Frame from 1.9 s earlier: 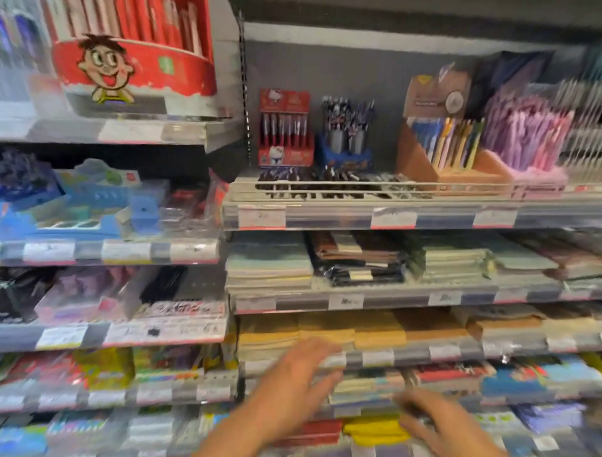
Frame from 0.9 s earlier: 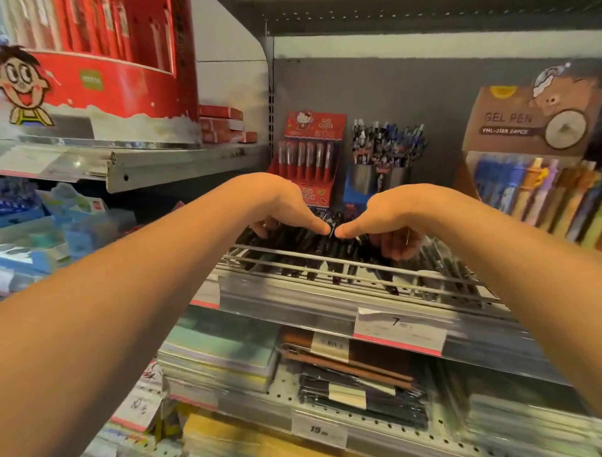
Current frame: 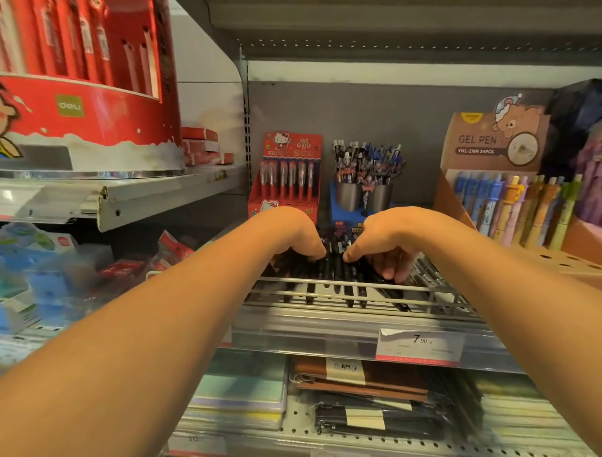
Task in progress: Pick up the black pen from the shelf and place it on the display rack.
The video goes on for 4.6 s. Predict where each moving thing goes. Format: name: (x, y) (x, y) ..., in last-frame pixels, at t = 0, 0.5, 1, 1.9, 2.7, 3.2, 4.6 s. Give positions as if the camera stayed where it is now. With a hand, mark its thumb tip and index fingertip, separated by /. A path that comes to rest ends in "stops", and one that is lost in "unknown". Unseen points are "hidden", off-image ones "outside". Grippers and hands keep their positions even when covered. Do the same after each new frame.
bunch of black pens: (287, 264) (287, 241) (322, 225) (320, 184) (262, 182) (268, 185) (291, 210)
black pen: hidden (380, 270) (386, 212) (348, 180) hidden hidden hidden
left hand: (314, 256)/(299, 248) (310, 235)/(308, 234) (343, 229)/(342, 222) (359, 181)/(351, 193) (279, 178)/(282, 182) (293, 168)/(283, 183) (311, 196)/(309, 204)
right hand: (347, 259)/(371, 260) (352, 234)/(371, 244) (365, 158)/(358, 179) (354, 133)/(336, 137) (301, 229)/(318, 232) (300, 186)/(306, 197) (345, 210)/(344, 221)

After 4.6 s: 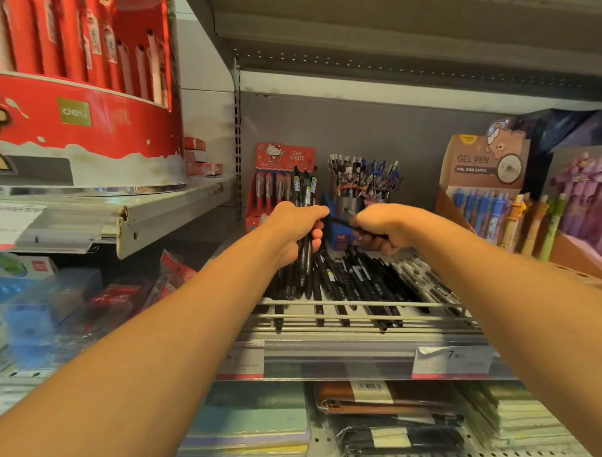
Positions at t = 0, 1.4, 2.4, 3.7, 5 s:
bunch of black pens: (305, 226) (316, 203) (291, 180) outside outside
black pen: hidden hidden (334, 182) outside outside
left hand: (326, 212)/(324, 220) (337, 197)/(336, 202) (314, 175)/(312, 183) outside outside
right hand: (353, 224)/(355, 236) (372, 269)/(385, 276) (332, 184)/(326, 181) outside outside

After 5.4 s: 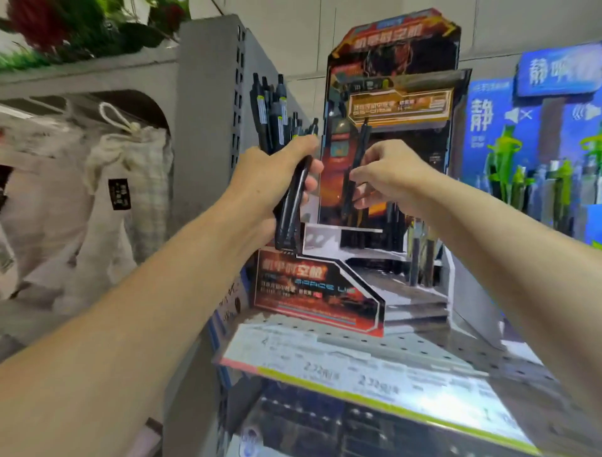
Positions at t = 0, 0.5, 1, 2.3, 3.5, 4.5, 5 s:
bunch of black pens: (289, 165) (289, 140) (288, 133) (286, 139) (294, 130) stops
black pen: (356, 172) (344, 170) (326, 182) (317, 206) hidden hidden hidden
black pen: hidden hidden hidden hidden (336, 161) (322, 187) (321, 191)
left hand: (317, 141)/(316, 162) (322, 122)/(320, 146) (320, 111)/(317, 134) (315, 117)/(315, 138) (315, 103)/(315, 119) stops
right hand: (352, 179)/(353, 171) (343, 178)/(346, 177) (327, 184)/(333, 184) (317, 209)/(323, 206) (353, 127)/(357, 140) (320, 171)/(328, 170) (327, 178)/(337, 185)

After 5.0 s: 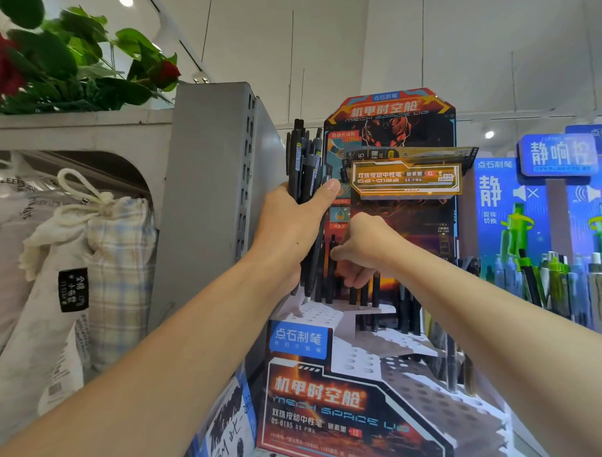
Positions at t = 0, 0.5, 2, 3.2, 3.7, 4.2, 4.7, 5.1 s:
bunch of black pens: (309, 205) (321, 207) (316, 208) (327, 225) (318, 213) (319, 206) (319, 203) (323, 203)
black pen: hidden hidden hidden hidden (373, 233) (358, 258) (356, 270) (352, 271)
left hand: (332, 176)/(327, 189) (342, 192)/(336, 204) (338, 183)/(340, 203) (357, 193)/(351, 224) (344, 192)/(346, 212) (341, 191)/(350, 204) (343, 194)/(353, 209) (345, 194)/(357, 210)
right hand: (332, 249)/(342, 256) (352, 190)/(346, 200) (341, 240)/(345, 243) (345, 201)/(338, 209) (369, 212)/(373, 210) (347, 231)/(359, 234) (347, 256)/(364, 267) (347, 256)/(356, 267)

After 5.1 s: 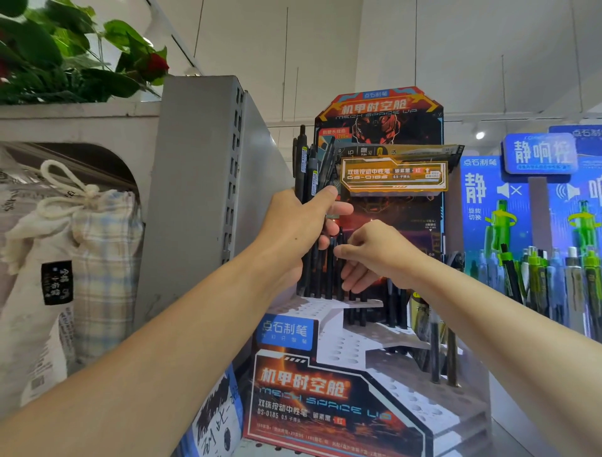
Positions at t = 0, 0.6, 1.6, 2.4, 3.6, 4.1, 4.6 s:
bunch of black pens: (311, 198) (309, 201) (306, 201) (305, 200) (296, 181) (297, 186) (295, 198)
black pen: hidden (330, 179) (363, 251) (365, 271) hidden hidden hidden
black pen: hidden hidden hidden hidden (319, 247) (316, 267) hidden
left hand: (333, 189)/(344, 205) (333, 187)/(342, 203) (326, 189)/(336, 206) (325, 188)/(337, 204) (309, 170)/(319, 181) (305, 178)/(310, 176) (308, 188)/(321, 197)
right hand: (336, 251)/(345, 262) (336, 173)/(328, 195) (367, 235)/(373, 240) (351, 264)/(364, 276) (327, 219)/(330, 218) (309, 241)/(315, 243) (332, 182)/(325, 187)

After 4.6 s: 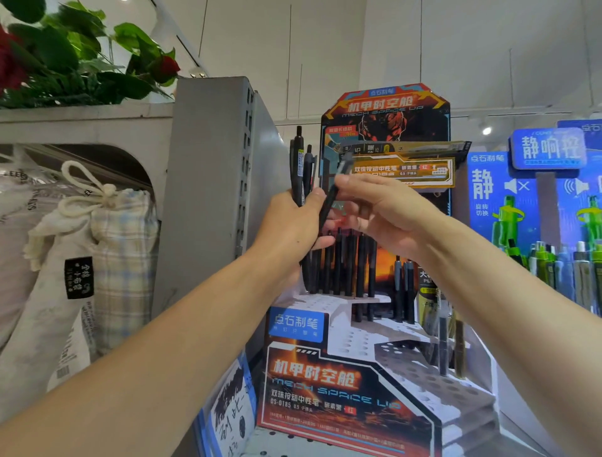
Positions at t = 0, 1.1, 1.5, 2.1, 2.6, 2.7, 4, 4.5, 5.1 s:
bunch of black pens: (304, 196) (306, 200) (305, 194) (300, 186) (304, 189) (309, 191) (311, 185) hidden hidden
black pen: (331, 196) (329, 261) (325, 263) (325, 263) (325, 263) (325, 263) (325, 263) hidden hidden
black pen: hidden hidden hidden (345, 252) (338, 260) stops
left hand: (317, 185)/(329, 195) (310, 186)/(323, 192) (315, 185)/(326, 190) (311, 176)/(319, 183) (319, 172)/(326, 186) (322, 172)/(335, 187) (316, 179)/(324, 203) (320, 186)/(339, 206) (318, 185)/(339, 204)
right hand: (340, 179)/(333, 185) (326, 253)/(335, 262) (324, 223)/(334, 239) (345, 221)/(350, 227) (332, 251)/(343, 258) (332, 252)/(346, 261) (350, 216)/(349, 221) (343, 239)/(352, 244) (345, 244)/(357, 250)

